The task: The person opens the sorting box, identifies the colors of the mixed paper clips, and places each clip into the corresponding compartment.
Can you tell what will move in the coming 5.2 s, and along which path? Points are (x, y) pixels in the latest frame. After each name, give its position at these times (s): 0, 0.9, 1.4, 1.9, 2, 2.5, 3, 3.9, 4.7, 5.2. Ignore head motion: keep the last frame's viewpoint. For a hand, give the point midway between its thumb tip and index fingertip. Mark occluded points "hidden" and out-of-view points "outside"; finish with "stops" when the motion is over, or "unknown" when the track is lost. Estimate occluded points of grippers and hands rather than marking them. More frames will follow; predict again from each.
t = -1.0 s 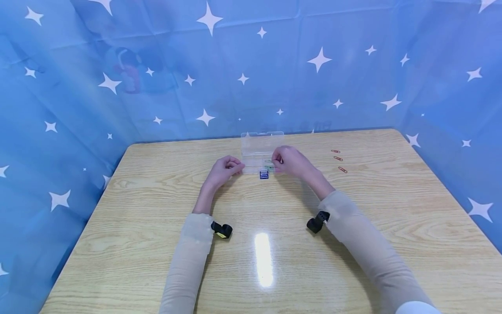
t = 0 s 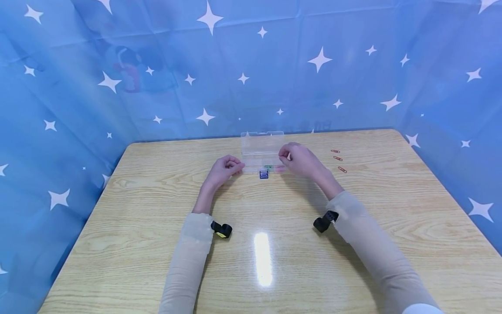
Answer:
red paper clip: (342, 169) (342, 169) (342, 169) (342, 169) (342, 169) (342, 169) (341, 168) (335, 164) (316, 156) (302, 152)
right hand: (286, 158) (308, 154) (325, 152) (340, 157) (341, 158) (348, 165) (350, 170) (344, 165) (325, 158) (312, 153)

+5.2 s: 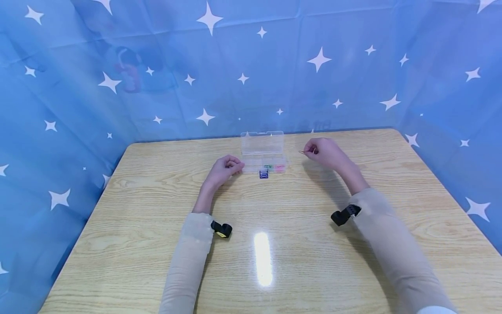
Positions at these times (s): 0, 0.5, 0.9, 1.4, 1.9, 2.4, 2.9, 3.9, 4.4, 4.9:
red paper clip: (302, 152) (286, 153) (279, 155) (279, 164) stops
right hand: (312, 153) (296, 153) (288, 155) (287, 155) (293, 155) (305, 154) (317, 153) (340, 154) (345, 157) (346, 159)

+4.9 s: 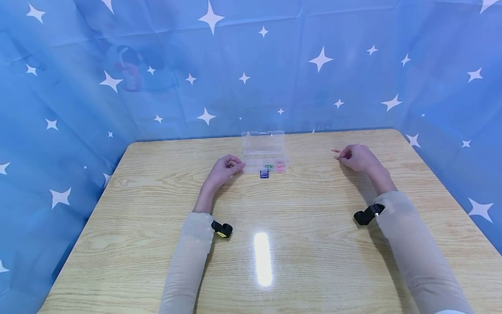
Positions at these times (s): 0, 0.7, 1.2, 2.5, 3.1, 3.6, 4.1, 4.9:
red paper clip: (336, 158) (335, 157) (326, 153) (293, 151) (283, 154) (280, 163) (280, 163) hidden
right hand: (347, 159) (344, 158) (334, 155) (303, 152) (292, 155) (289, 155) (291, 154) (310, 151)

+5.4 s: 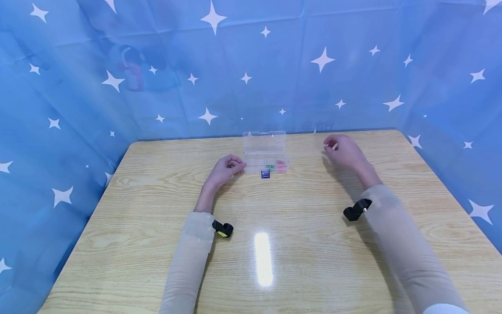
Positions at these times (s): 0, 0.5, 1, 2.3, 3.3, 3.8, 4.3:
red paper clip: (337, 151) (337, 151) (336, 151) (334, 153) (315, 151) (305, 151) (291, 152)
right hand: (331, 146) (344, 146) (346, 151) (344, 155) (326, 152) (316, 152) (303, 153)

